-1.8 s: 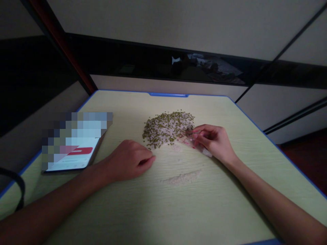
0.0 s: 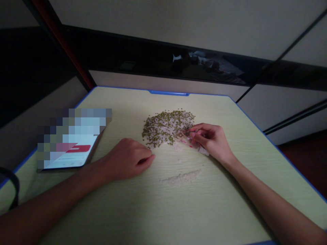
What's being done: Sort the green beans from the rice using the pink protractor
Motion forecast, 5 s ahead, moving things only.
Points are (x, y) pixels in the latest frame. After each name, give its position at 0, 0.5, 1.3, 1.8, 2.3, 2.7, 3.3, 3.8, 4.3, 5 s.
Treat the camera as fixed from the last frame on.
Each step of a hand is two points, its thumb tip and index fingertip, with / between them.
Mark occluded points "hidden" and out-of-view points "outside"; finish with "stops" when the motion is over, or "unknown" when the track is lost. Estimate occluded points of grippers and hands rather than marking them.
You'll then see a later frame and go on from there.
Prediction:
pink transparent protractor: (189, 143) (189, 144) (187, 143) (186, 145) (185, 145) (183, 144) (172, 164) (179, 164) (233, 165) (190, 187)
small pile of white rice: (182, 178) (182, 178) (182, 178) (182, 178) (182, 178) (182, 178) (182, 178) (182, 178) (182, 178) (177, 183)
right hand: (191, 134)/(189, 134) (190, 135)/(188, 135) (189, 137)/(185, 136) (186, 140)/(184, 139) (186, 139)/(183, 139) (183, 138)/(180, 137) (174, 160)/(168, 159) (179, 161)/(176, 155) (230, 160)/(238, 157) (186, 179)/(200, 178)

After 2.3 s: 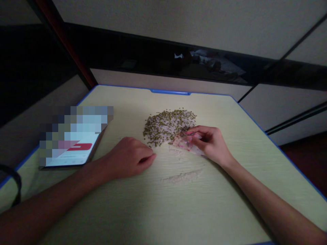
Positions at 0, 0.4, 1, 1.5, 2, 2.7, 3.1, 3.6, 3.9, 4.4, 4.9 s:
pink transparent protractor: (186, 144) (185, 144) (173, 163) (181, 164) (234, 165) (191, 187) (178, 197) (175, 160) (154, 190) (153, 225) (193, 189)
small pile of white rice: (183, 177) (183, 177) (183, 177) (183, 177) (183, 177) (178, 185) (168, 192) (166, 193) (165, 196) (162, 231) (165, 239)
left hand: (153, 154)/(140, 164) (153, 154)/(140, 164) (154, 154)/(140, 164) (154, 155)/(140, 164) (153, 153)/(140, 161) (154, 152)/(142, 161) (154, 153)/(142, 161) (151, 141)/(139, 153) (152, 142)/(140, 153) stops
right hand: (187, 138)/(184, 138) (185, 137)/(181, 136) (175, 160)/(170, 158) (181, 160)/(177, 154) (232, 159)/(240, 157) (187, 178)/(201, 178) (181, 188)/(189, 189) (174, 156)/(174, 151) (151, 190)/(150, 184) (146, 224)/(145, 214) (193, 185)/(197, 177)

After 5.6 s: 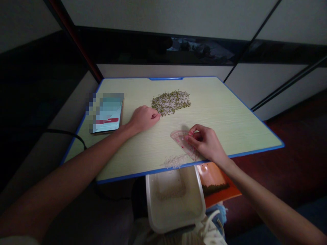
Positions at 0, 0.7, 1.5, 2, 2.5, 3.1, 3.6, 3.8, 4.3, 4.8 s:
pink transparent protractor: (185, 143) (169, 147) (173, 157) (189, 148) (178, 157) (168, 165) (205, 114) (205, 96) (196, 93) (197, 95)
small pile of white rice: (175, 161) (173, 161) (175, 168) (176, 167) (174, 168) (170, 181) hidden hidden hidden hidden
right hand: (185, 138)/(190, 138) (169, 143)/(165, 141) (171, 152)/(165, 149) (188, 144)/(184, 142) (174, 152)/(170, 151) (169, 161)/(164, 158) (208, 110)/(205, 107) (207, 94)/(207, 91) (197, 91)/(198, 87) (199, 94)/(200, 92)

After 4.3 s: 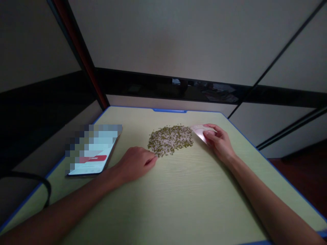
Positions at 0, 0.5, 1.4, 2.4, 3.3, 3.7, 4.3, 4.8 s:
pink transparent protractor: (202, 133) (202, 134) (190, 141) (163, 151) (167, 160) (156, 152) (159, 183) (186, 194)
small batch of green beans with rice: hidden hidden hidden (164, 157) (171, 172) (171, 173) (179, 173) (185, 173)
left hand: (154, 158)/(145, 167) (154, 155)/(142, 164) (152, 147)/(140, 155) (151, 146)/(140, 154) (152, 146)/(140, 153) (150, 142)/(140, 152) stops
right hand: (203, 132)/(204, 127) (205, 134)/(206, 131) (193, 141)/(191, 139) (166, 150)/(161, 148) (170, 160)/(164, 158) (161, 151)/(153, 150) (163, 177)/(161, 185) (191, 188)/(193, 205)

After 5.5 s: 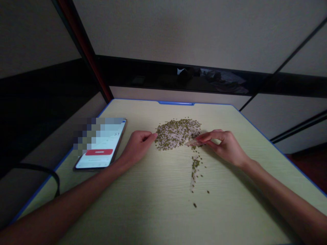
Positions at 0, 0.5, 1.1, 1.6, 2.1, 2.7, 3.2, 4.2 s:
pink transparent protractor: (194, 142) (204, 159) (193, 152) (199, 170) (207, 229) (229, 136) (226, 147) (232, 162)
small batch of green beans with rice: (195, 167) (197, 165) (203, 173) (200, 176) (204, 170) stops
right hand: (202, 140)/(199, 145) (215, 160)/(211, 164) (204, 150)/(197, 156) (213, 171)/(204, 175) outside/(208, 240) (235, 139)/(234, 131) (232, 147)/(225, 141) (235, 160)/(227, 153)

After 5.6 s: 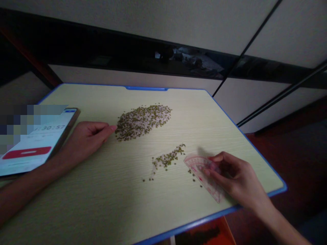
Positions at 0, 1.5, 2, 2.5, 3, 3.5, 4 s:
pink transparent protractor: (204, 175) (202, 144) (199, 141) (199, 142) (199, 145) (200, 143) (198, 141)
right hand: (203, 170)/(208, 169) (203, 140)/(202, 135) (201, 137)/(200, 133) (200, 139)/(200, 135) (198, 141)/(197, 137) (200, 137)/(200, 134) (199, 138)/(198, 134)

